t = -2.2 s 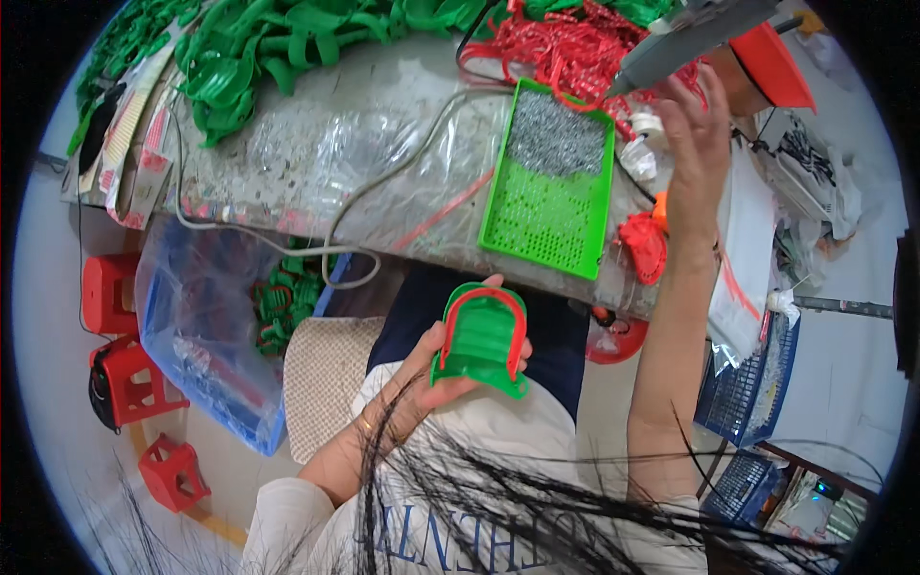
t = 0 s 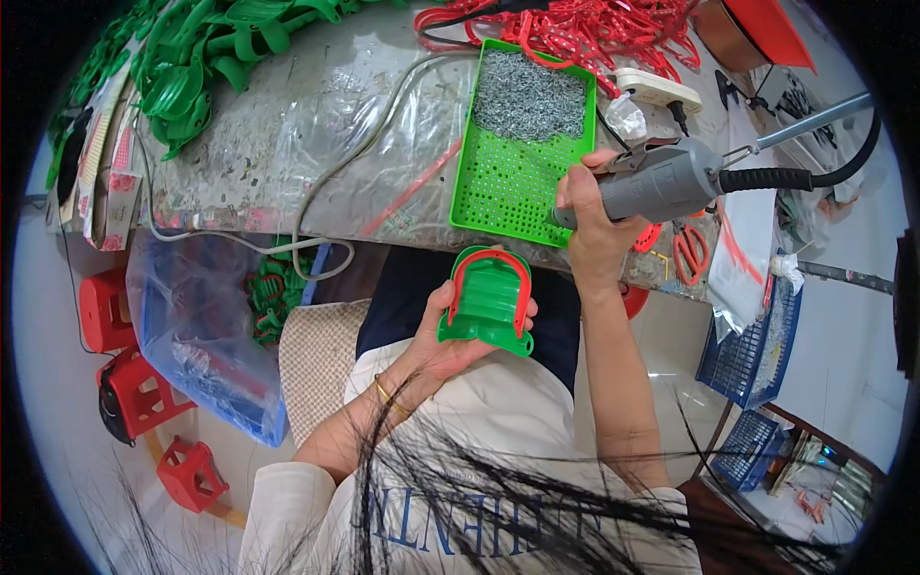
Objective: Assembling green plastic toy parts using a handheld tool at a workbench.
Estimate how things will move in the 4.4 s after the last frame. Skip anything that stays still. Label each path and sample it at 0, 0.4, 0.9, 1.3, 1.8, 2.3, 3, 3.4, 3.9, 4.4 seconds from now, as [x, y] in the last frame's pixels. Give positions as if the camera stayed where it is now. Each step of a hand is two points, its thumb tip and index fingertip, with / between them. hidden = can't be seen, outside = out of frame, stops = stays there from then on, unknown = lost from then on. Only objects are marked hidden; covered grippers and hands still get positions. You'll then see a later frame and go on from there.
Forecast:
gray electric screwdriver: [647, 184] [681, 198] [641, 203] [635, 219] [704, 203] [656, 184] [696, 216] [657, 289] [658, 315] [799, 325]
left hand: [447, 275]/[502, 254] [449, 273]/[519, 273] [447, 277]/[517, 273] [446, 286]/[504, 255] [440, 276]/[500, 253] [434, 266]/[510, 271] [444, 266]/[508, 261] [440, 270]/[504, 260] [439, 283]/[494, 245] [462, 277]/[522, 267]
right hand: [571, 167]/[587, 157] [595, 168]/[608, 152] [539, 185]/[555, 166] [528, 199]/[546, 182] [622, 173]/[630, 147] [585, 167]/[596, 154] [625, 181]/[630, 156] [571, 267]/[579, 236] [569, 290]/[578, 258] [720, 322]/[715, 253]

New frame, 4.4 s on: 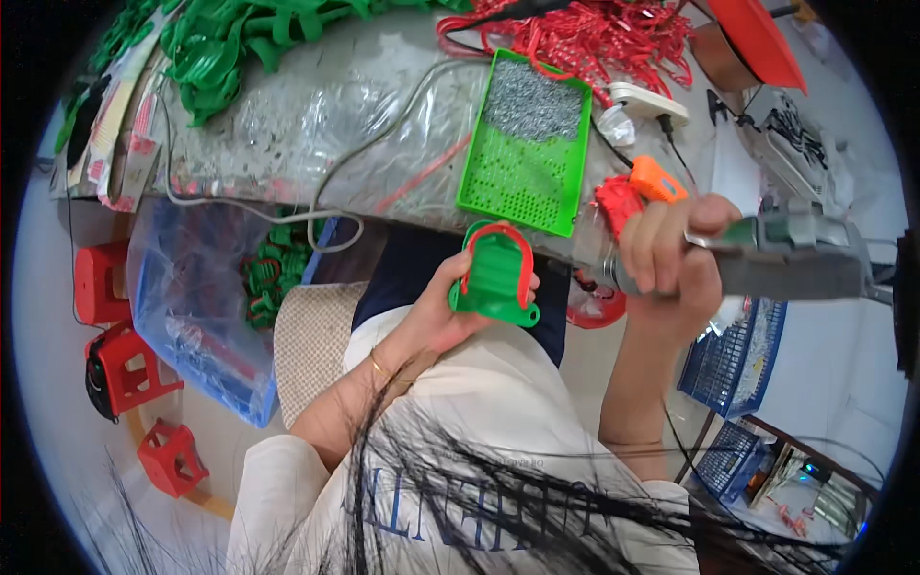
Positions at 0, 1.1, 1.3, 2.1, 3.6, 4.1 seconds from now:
gray electric screwdriver: [755, 263] [630, 156] [641, 162] [517, 208] [692, 11] [710, 48]
left hand: [467, 245]/[518, 245] [453, 235]/[511, 227] [452, 236]/[512, 231] [459, 236]/[502, 228] [283, 272]/[280, 242] [195, 47]/[173, 55]
right hand: [686, 259]/[679, 208] [575, 153]/[587, 145] [592, 150]/[605, 138] [500, 199]/[509, 171] [651, 103]/[653, 64] [675, 147]/[679, 111]

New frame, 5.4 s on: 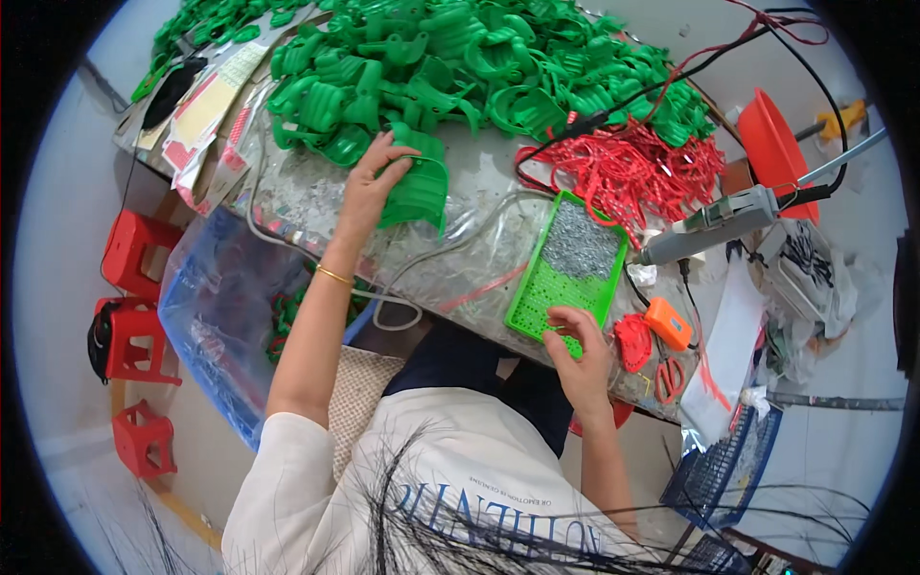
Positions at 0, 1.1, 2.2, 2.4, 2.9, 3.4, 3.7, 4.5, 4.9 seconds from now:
green plastic toy jaw: [411, 191] [484, 352] [522, 353] [539, 358] [535, 342] stops
red U-shaped teeth strip: hidden hidden [705, 365] [578, 332] [550, 320] [538, 336] [556, 326] [547, 330] [544, 327]
green plastic toy jaw: [413, 147] [408, 172] stops
left hand: [403, 164]/[410, 153] [464, 310]/[506, 314] [499, 303]/[547, 314] [523, 306]/[569, 322] [502, 301]/[544, 303] [520, 343]/[532, 303] [527, 348]/[529, 293] [531, 355]/[529, 293] [544, 371]/[535, 298]
right hand: [552, 336]/[558, 316] [633, 194]/[634, 183] [699, 348]/[707, 335] [619, 352]/[615, 337] [590, 334]/[586, 319] [569, 336]/[569, 330] [570, 329]/[567, 325] [562, 329]/[562, 324] [561, 331]/[562, 326]

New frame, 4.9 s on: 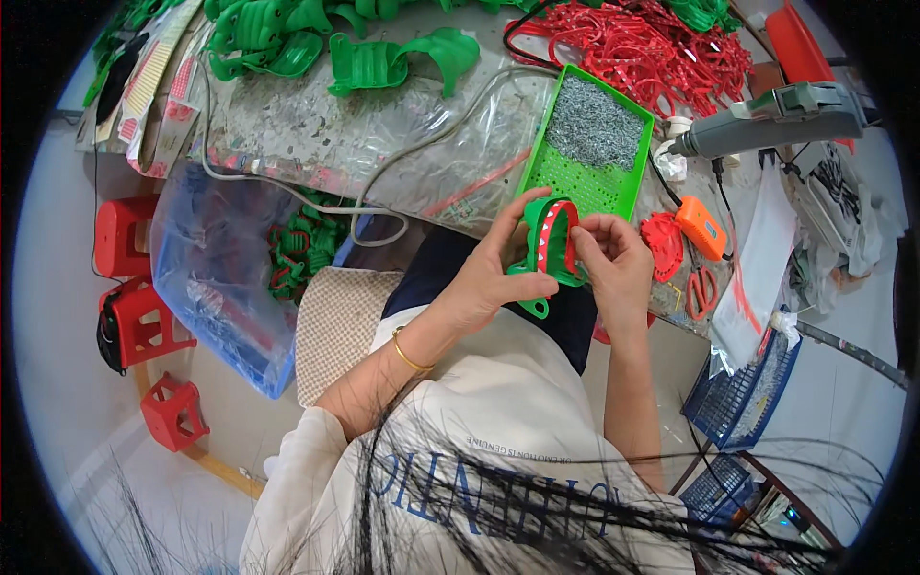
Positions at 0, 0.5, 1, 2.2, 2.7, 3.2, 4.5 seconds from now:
gray electric screwdriver: [770, 122] [770, 122] [757, 76] [708, 255] [691, 247] [694, 249] [672, 283]
green plastic toy jaw: [548, 249] [540, 258] [551, 312] [539, 298] stops
red U-shaped teeth strip: [556, 227] [546, 232] [563, 287] [549, 274] stops
left hand: [559, 286]/[543, 191] [518, 252]/[545, 204] [535, 299]/[575, 265] [517, 278]/[565, 288] [515, 280]/[563, 287] [512, 275]/[563, 285] [515, 282]/[564, 279]
right hand: [578, 232]/[579, 225] [575, 252]/[580, 232] [736, 100]/[751, 61] [649, 222]/[668, 214] [638, 216]/[655, 211] [643, 217]/[661, 212] [617, 246]/[632, 229]

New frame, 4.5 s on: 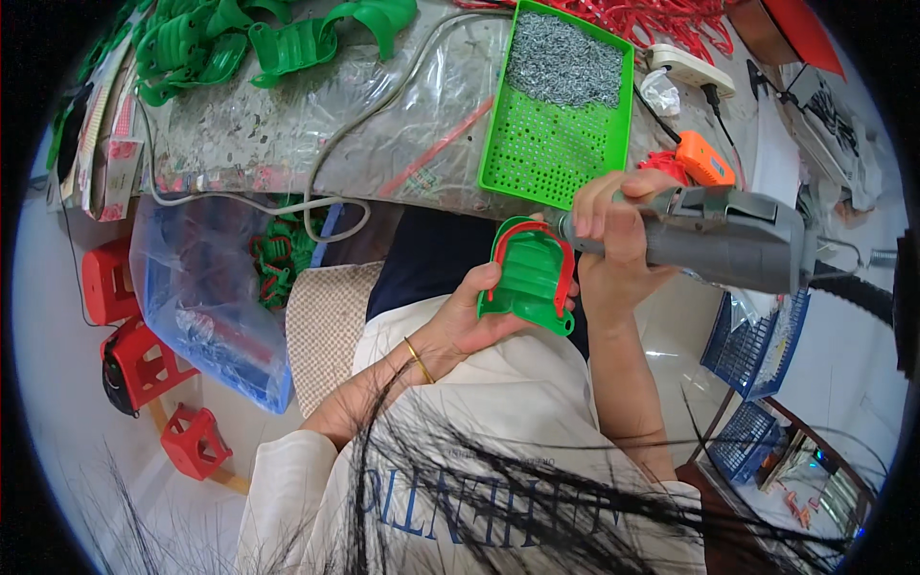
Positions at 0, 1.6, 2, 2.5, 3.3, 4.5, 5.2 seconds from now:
gray electric screwdriver: [693, 237] [699, 177] [735, 203] [712, 281] [704, 288] [740, 212] [706, 199]
green plastic toy jaw: [529, 276] [522, 265] [523, 262] [522, 263] [520, 266] [521, 273] [513, 264]
red U-shaped teeth strip: [535, 243] [527, 235] [528, 230] [526, 231] [524, 234] [525, 245] [517, 235]
left hand: [493, 258]/[554, 244] [488, 246]/[552, 251] [488, 243]/[552, 243] [485, 245]/[546, 241] [483, 250]/[545, 246] [480, 262]/[546, 253] [470, 244]/[541, 245]
right hand: [611, 196]/[628, 172] [634, 147]/[651, 141] [673, 162]/[683, 146] [630, 260]/[639, 222] [629, 267]/[639, 227] [672, 182]/[681, 166] [638, 167]/[652, 158]

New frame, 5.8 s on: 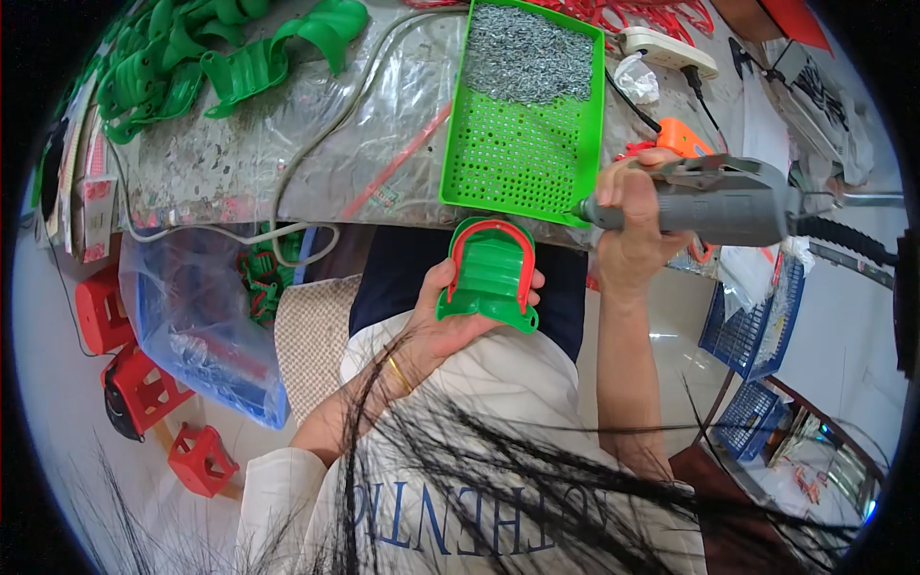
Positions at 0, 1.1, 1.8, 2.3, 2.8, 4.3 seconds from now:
gray electric screwdriver: [697, 206] [608, 264] [600, 276] [585, 282] [580, 281] [779, 60]
red U-shaped teeth strip: [493, 241] [475, 245] [472, 242] [473, 242] [476, 247] hidden
left hand: [445, 251]/[520, 248] [454, 251]/[509, 239] [448, 253]/[506, 237] [453, 251]/[507, 237] [458, 256]/[509, 238] [260, 80]/[256, 40]
right hand: [629, 168]/[642, 157] [481, 253]/[500, 216] [482, 262]/[501, 208] [469, 264]/[490, 221] [471, 274]/[490, 227] [776, 127]/[774, 84]

